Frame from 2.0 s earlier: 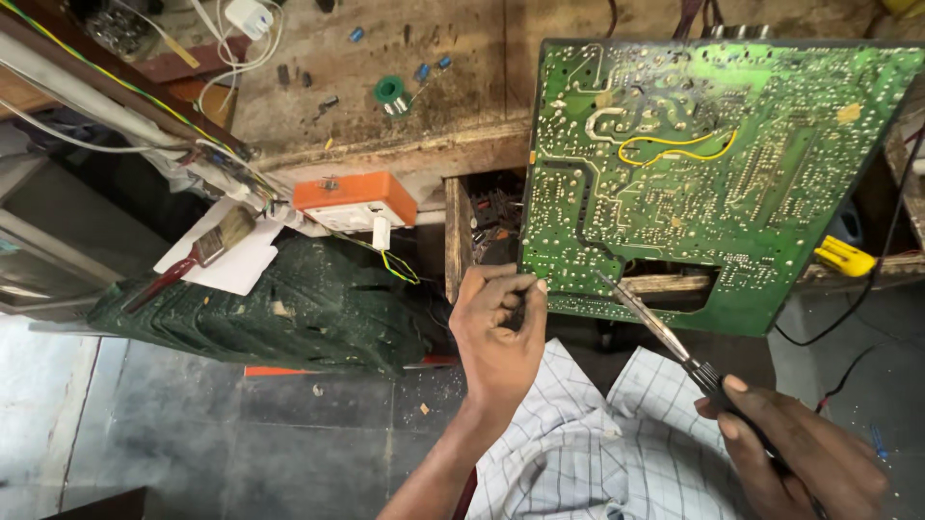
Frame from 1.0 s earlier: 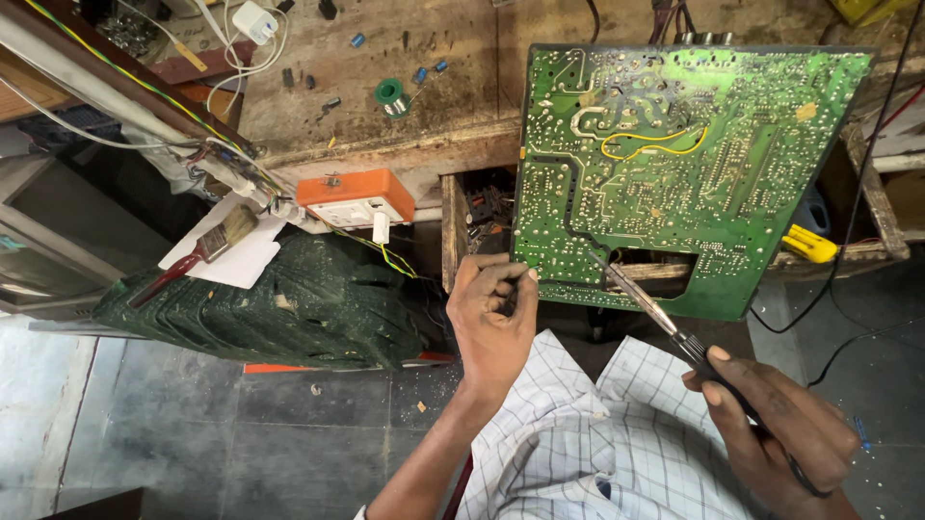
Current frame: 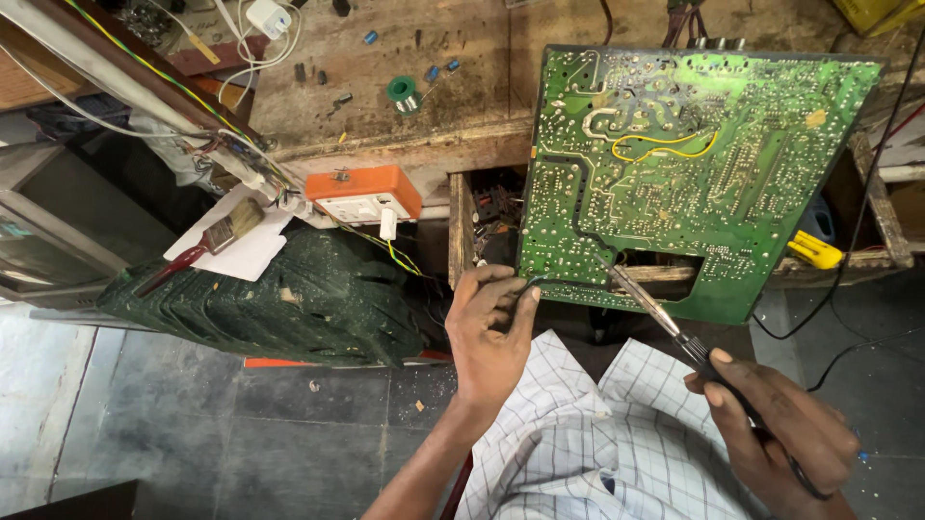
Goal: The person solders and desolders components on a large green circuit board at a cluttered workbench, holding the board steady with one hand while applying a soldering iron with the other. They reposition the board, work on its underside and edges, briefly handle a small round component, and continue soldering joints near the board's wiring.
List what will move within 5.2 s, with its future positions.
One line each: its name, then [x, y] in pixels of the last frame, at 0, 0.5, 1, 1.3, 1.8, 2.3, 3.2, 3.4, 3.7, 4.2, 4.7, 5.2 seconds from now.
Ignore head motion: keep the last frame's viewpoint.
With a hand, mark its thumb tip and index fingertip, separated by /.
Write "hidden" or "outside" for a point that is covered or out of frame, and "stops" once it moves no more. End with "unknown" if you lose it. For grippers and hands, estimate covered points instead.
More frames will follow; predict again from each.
soldering iron with black handle: [691, 348] [674, 346] [642, 344] [640, 342] [636, 341] [629, 346] [637, 332] [639, 330] [639, 333] [643, 331] [645, 333] [670, 329]
left hand: [534, 292]/[524, 280] [537, 279]/[530, 274] [536, 276]/[529, 273] [536, 274]/[528, 269] [536, 275]/[528, 270] [533, 276]/[526, 271] [532, 278]/[525, 271] [531, 279]/[524, 269] [529, 276]/[524, 264] [531, 275]/[526, 264] [529, 275]/[526, 265] [538, 272]/[534, 264]
right hand: [708, 380]/[717, 350] [692, 383]/[699, 350] [663, 375]/[672, 344] [658, 372]/[668, 339] [655, 373]/[663, 343] [645, 381]/[652, 351] [653, 367]/[658, 333] [662, 363]/[664, 330] [660, 366]/[663, 332] [665, 364]/[667, 327] [669, 363]/[672, 331] [696, 361]/[703, 329]

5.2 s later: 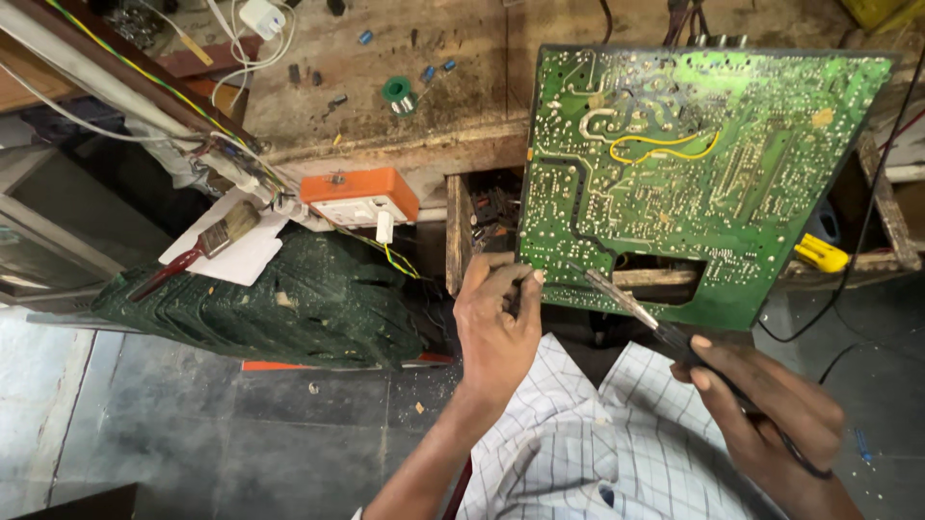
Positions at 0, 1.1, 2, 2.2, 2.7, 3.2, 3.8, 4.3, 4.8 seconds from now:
soldering iron with black handle: [668, 335] [683, 346] [766, 323] [774, 322] [771, 320] [767, 321] [768, 321] [755, 328] [757, 331]
left hand: [533, 276]/[529, 268] [536, 277]/[530, 266] [535, 279]/[529, 269] [534, 277]/[530, 268] [534, 278]/[529, 270] [535, 278]/[530, 268] [535, 280]/[529, 272] [534, 293]/[531, 278] [543, 306]/[533, 295]
right hand: [694, 368]/[701, 335] [709, 378]/[711, 348] [815, 318]/[790, 334] [818, 313]/[791, 335] [822, 314]/[795, 330] [826, 314]/[797, 320] [828, 314]/[797, 322] [814, 332]/[777, 334] [811, 338]/[781, 336]

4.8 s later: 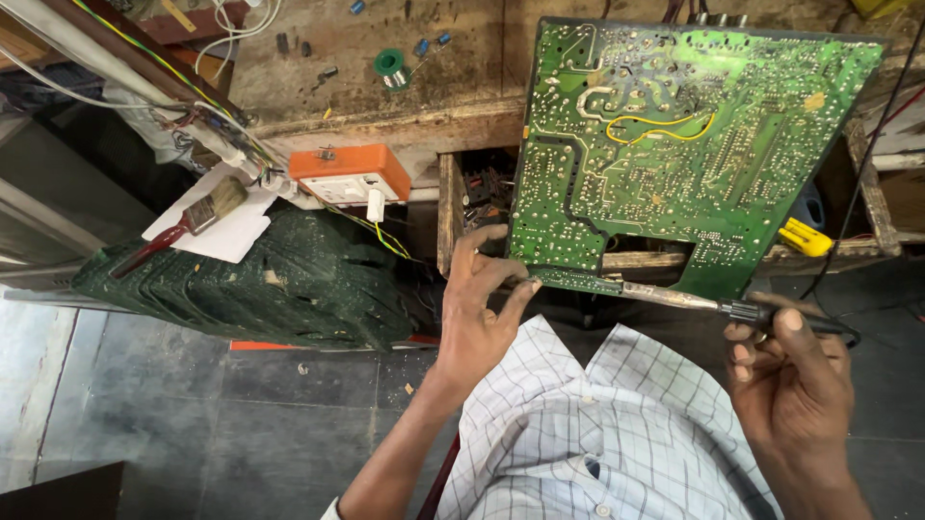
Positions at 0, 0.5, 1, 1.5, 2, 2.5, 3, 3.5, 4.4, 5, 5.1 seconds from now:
soldering iron with black handle: [740, 311] [739, 310] [740, 311] outside outside outside hidden hidden hidden hidden hidden
left hand: [533, 285]/[523, 274] [521, 258]/[515, 249] [516, 249]/[518, 243] [508, 253]/[508, 246] [494, 264]/[485, 254] [501, 262]/[496, 254] [522, 273]/[518, 262] [523, 278]/[526, 267] [516, 285]/[520, 276] stops
right hand: [791, 318]/[762, 316] [791, 318]/[761, 316] [789, 322]/[762, 319] outside outside outside unknown

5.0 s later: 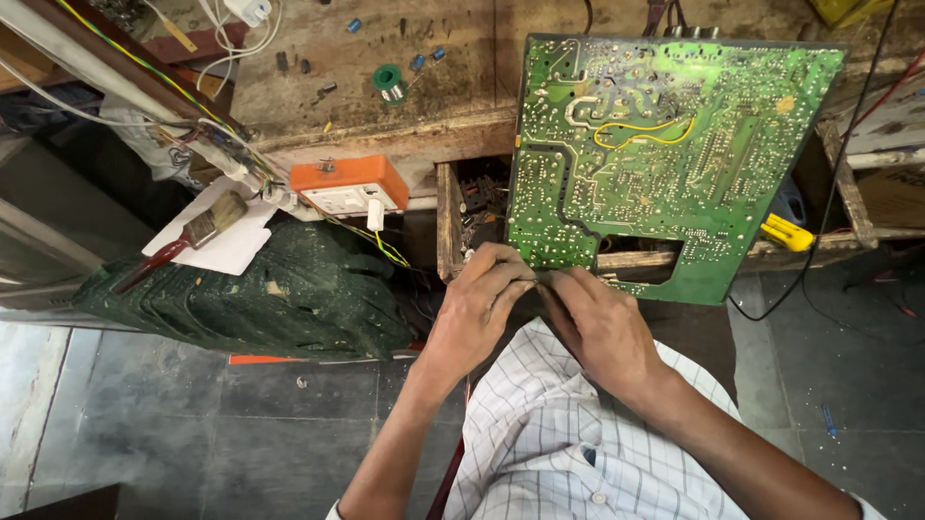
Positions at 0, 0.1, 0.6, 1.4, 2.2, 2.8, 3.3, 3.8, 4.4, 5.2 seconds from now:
right hand: [546, 300]/[548, 279] [544, 301]/[545, 282] [560, 295]/[562, 284] [564, 293]/[557, 308] [563, 283]/[556, 294] [543, 290]/[546, 272] [563, 280]/[566, 271] [562, 300]/[546, 267] outside [592, 303]/[615, 242]

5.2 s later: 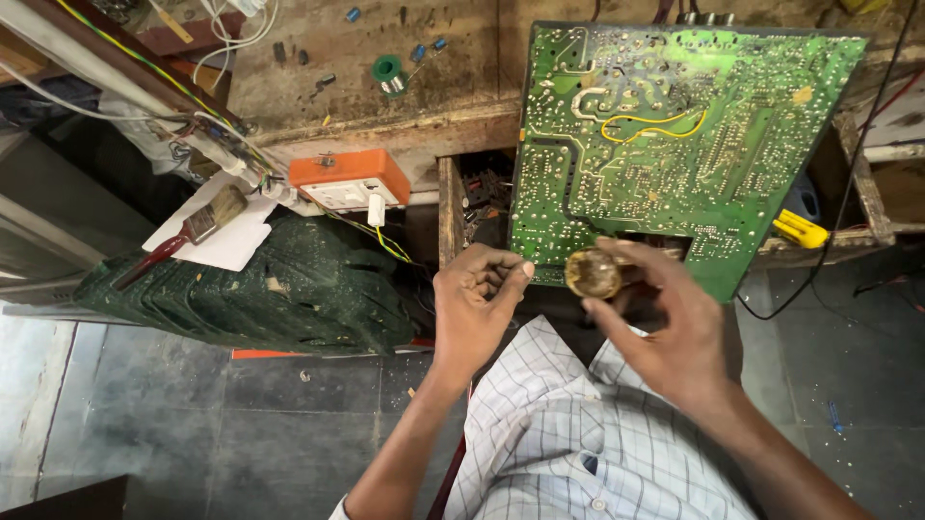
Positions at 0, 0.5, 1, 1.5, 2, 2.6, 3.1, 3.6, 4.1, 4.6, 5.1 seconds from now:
small round yellow flux tin: [593, 273] [563, 269] [556, 271] [562, 270] [558, 273] outside outside stops
left hand: [528, 267]/[523, 268] [533, 269]/[529, 270] [536, 265]/[531, 268] [533, 269]/[528, 271] [533, 268]/[526, 269] [524, 275]/[518, 266] [507, 280]/[502, 269] [492, 283]/[489, 276] [482, 285]/[480, 275] [491, 289]/[487, 280] [497, 288]/[496, 280]
right hand: [598, 303]/[623, 240] [557, 294]/[586, 242] [551, 297]/[574, 249] [555, 294]/[585, 249] [551, 300]/[578, 257] outside outside outside outside outside outside

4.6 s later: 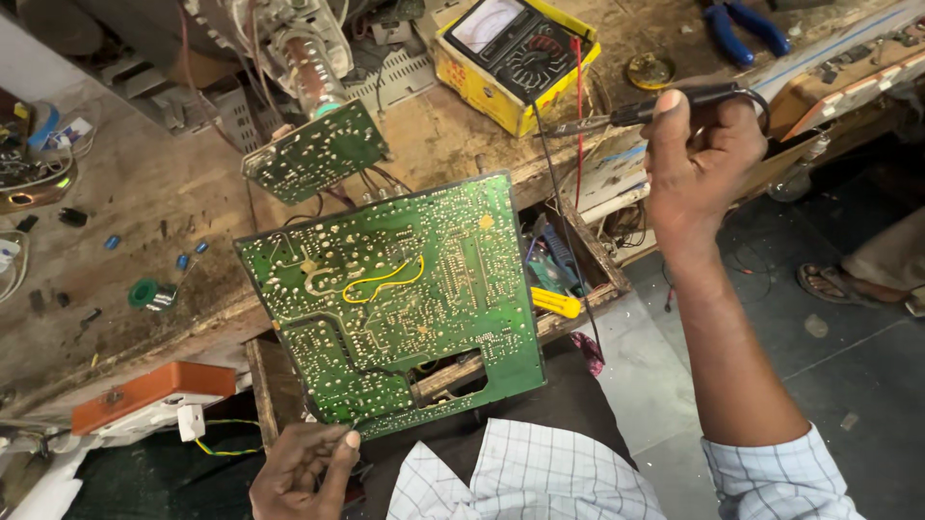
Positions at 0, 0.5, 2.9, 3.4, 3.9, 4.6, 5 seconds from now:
soldering iron with black handle: [630, 114] [626, 113] [594, 271] [490, 408] [480, 403] stops
left hand: [348, 440]/[342, 432] [350, 440]/[347, 431] [357, 424]/[350, 424] stops
right hand: [675, 100]/[674, 121] [668, 101]/[668, 117] [656, 345]/[653, 332] [531, 418]/[530, 398] [520, 413]/[520, 391] stops

